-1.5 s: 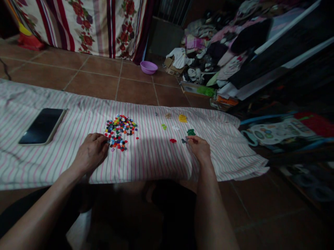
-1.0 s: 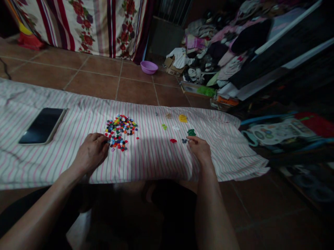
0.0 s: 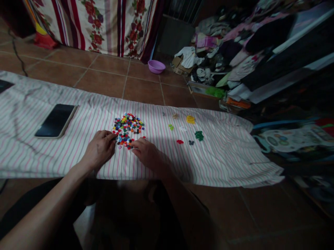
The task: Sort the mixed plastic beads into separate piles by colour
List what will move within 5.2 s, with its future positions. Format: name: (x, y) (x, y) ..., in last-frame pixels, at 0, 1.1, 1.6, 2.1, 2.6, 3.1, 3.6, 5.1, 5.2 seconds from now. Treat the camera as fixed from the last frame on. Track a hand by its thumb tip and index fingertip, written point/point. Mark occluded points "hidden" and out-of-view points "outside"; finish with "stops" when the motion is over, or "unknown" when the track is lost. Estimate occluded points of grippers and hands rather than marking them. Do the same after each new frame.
dark grey bead: hidden (145, 138) (190, 135) (194, 138) (193, 139) (191, 140) hidden hidden hidden
right hand: (133, 149)/(130, 147) (148, 141)/(145, 139) (191, 137)/(190, 134) (197, 141)/(194, 138) (196, 141)/(192, 138) (197, 143)/(190, 139) (185, 133)/(182, 129) (136, 137)/(132, 136) (136, 137)/(132, 137)

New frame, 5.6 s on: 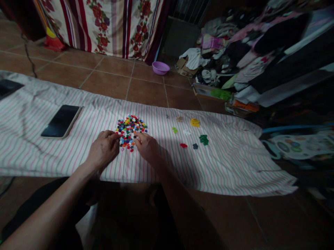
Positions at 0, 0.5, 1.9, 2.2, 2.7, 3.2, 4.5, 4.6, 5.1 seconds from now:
dark grey bead: hidden hidden hidden hidden (134, 143) (139, 142) (198, 149) (198, 148) hidden
right hand: (136, 139)/(133, 135) (133, 140)/(129, 139) (135, 144)/(130, 145) (134, 147)/(130, 143) (136, 145)/(134, 146) (139, 140)/(138, 140) (202, 151)/(199, 149) (202, 151)/(198, 148) (203, 148)/(200, 146)

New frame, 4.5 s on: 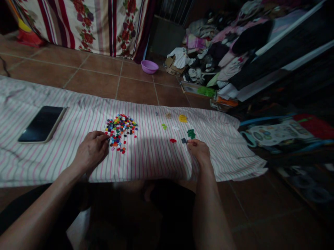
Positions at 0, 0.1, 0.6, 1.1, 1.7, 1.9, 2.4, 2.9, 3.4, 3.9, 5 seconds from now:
dark grey bead: hidden hidden hidden hidden hidden hidden hidden (117, 137) (121, 134) (132, 132) (186, 135)
right hand: (190, 145)/(187, 143) (190, 144)/(187, 142) (190, 142)/(188, 140) (157, 131)/(153, 130) (121, 139)/(117, 139) (121, 139)/(118, 139) (121, 139)/(116, 139) (121, 138)/(118, 140) (124, 136)/(120, 136) (134, 134)/(130, 133) (189, 138)/(187, 135)

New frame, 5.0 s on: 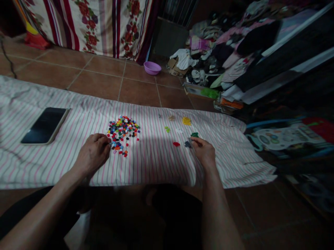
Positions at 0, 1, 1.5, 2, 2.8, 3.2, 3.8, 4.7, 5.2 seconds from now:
light grey bead: hidden hidden hidden hidden hidden hidden (120, 135) (164, 118) (160, 115)
left hand: (110, 144)/(110, 143) (110, 144)/(110, 143) (110, 144)/(111, 143) (110, 144)/(111, 143) (107, 144)/(110, 144) (108, 143)/(110, 143) (110, 141)/(111, 141) (104, 141)/(105, 141) (103, 141)/(106, 141)
right hand: (193, 142)/(190, 139) (194, 145)/(188, 141) (181, 136)/(179, 134) (130, 142)/(127, 143) (119, 142)/(116, 142) (112, 144)/(110, 142) (122, 137)/(119, 137) (167, 120)/(165, 118) (164, 117)/(162, 117)

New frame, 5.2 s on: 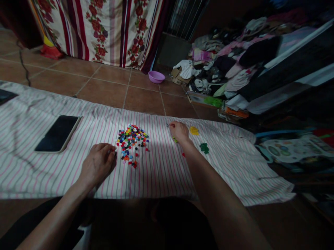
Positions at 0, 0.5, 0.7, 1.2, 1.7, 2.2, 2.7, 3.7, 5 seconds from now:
left hand: (114, 151)/(115, 151) (114, 151)/(115, 151) (112, 151)/(115, 150) (112, 158)/(114, 149) (120, 167)/(118, 150) (124, 167)/(124, 151) (112, 156)/(120, 148) (112, 159)/(125, 150) (119, 153)/(126, 152)
right hand: (172, 126)/(169, 126) (172, 126)/(168, 125) (173, 125)/(169, 123) (141, 153)/(138, 151) (134, 161)/(133, 157) (140, 156)/(133, 155) (138, 154)/(129, 152) (133, 151)/(130, 151) (139, 147)/(136, 146)

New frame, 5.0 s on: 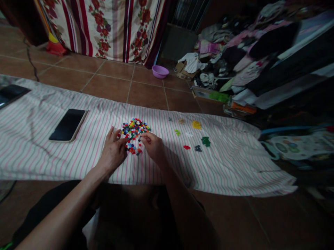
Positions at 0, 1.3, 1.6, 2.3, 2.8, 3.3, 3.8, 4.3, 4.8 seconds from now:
dark grey bead: (140, 136) (140, 139) (141, 140) (157, 143) (202, 146) (201, 148) (202, 149) hidden hidden
right hand: (142, 138)/(139, 138) (144, 143)/(140, 140) (146, 144)/(140, 142) (160, 147)/(155, 143) (204, 149)/(201, 145) (204, 152)/(200, 147) (206, 152)/(202, 147) (202, 146)/(198, 143) (166, 141)/(161, 138)

